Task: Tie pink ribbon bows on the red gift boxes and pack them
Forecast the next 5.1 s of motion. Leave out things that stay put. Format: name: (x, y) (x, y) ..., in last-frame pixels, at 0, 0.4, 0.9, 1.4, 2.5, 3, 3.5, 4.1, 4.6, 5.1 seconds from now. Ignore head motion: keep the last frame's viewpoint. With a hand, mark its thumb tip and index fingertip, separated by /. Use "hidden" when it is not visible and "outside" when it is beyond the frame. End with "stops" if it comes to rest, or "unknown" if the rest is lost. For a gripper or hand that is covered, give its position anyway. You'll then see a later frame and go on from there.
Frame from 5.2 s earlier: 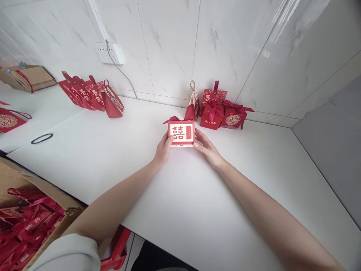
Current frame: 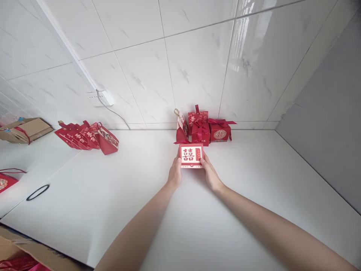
left hand: (179, 157)/(184, 153) (181, 157)/(183, 148) (181, 156)/(185, 149) (180, 155)/(184, 148) (180, 156)/(186, 151) (193, 164)/(175, 146) (181, 156)/(186, 149) stops
right hand: (202, 158)/(200, 147) (203, 155)/(201, 148) (203, 156)/(200, 149) (202, 156)/(200, 149) (202, 157)/(201, 150) (201, 161)/(206, 145) (205, 156)/(204, 144) stops

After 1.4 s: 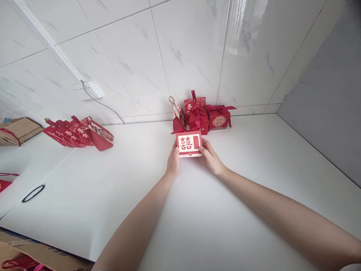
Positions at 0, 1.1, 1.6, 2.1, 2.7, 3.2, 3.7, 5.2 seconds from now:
left hand: (177, 146)/(180, 139) (177, 146)/(183, 141) (192, 153)/(172, 137) (178, 146)/(183, 140) (178, 146)/(183, 140) (178, 145)/(184, 141) (179, 147)/(183, 139) (172, 146)/(182, 142)
right hand: (200, 145)/(198, 138) (200, 145)/(198, 139) (199, 150)/(204, 133) (204, 145)/(201, 132) (201, 146)/(201, 132) (203, 146)/(201, 131) (201, 146)/(201, 132) (197, 153)/(198, 134)

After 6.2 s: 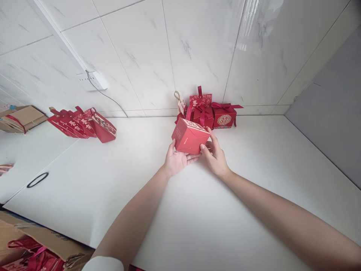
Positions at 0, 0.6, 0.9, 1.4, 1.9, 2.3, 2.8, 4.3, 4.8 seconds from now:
red gift box with white double-happiness panel: (191, 136) (190, 138) (190, 139) (190, 139) (190, 138) (190, 138) (191, 138) (193, 144) (191, 146)
left hand: (176, 139)/(196, 141) (172, 139)/(197, 145) (172, 138)/(197, 145) (173, 138)/(197, 144) (172, 138)/(197, 145) (172, 138)/(197, 145) (172, 138)/(198, 145) (178, 143)/(182, 131) (176, 143)/(176, 131)

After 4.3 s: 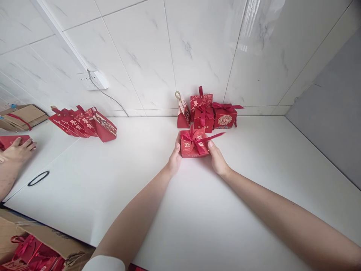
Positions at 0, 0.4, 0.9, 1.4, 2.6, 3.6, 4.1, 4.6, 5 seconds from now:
red gift box with white double-happiness panel: (194, 144) (192, 146) (193, 146) (193, 145) (194, 138) (195, 137) (191, 134) (197, 141) (197, 142)
left hand: (179, 142)/(183, 131) (176, 142)/(176, 130) (179, 141)/(178, 131) (179, 144)/(177, 131) (181, 141)/(180, 132) (178, 141)/(192, 139) (184, 144)/(182, 132) (196, 158)/(184, 132) (194, 158)/(186, 133)

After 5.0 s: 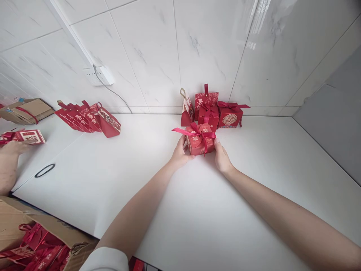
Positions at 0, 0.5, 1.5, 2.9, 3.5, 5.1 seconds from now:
red gift box with white double-happiness panel: (201, 140) (200, 140) (199, 142) (197, 149) (191, 162) hidden
left hand: (197, 156)/(190, 131) (197, 155)/(189, 131) (197, 150)/(182, 127) (172, 146)/(169, 139) (207, 145)/(184, 140) unknown
right hand: (217, 138)/(204, 136) (217, 137)/(205, 133) (214, 143)/(206, 131) (222, 137)/(210, 138) (219, 139)/(210, 143) (220, 146)/(213, 148)

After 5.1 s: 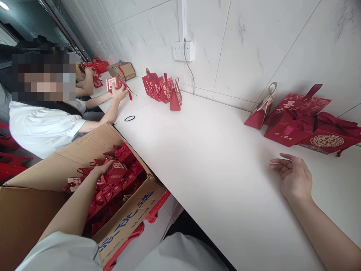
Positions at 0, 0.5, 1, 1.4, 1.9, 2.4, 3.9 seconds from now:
right hand: (296, 157)/(282, 156) (293, 157)/(281, 155) (291, 156)/(282, 155) (289, 155)/(282, 154) (289, 154)/(282, 153) (281, 150)/(277, 148) (316, 137)/(300, 126)

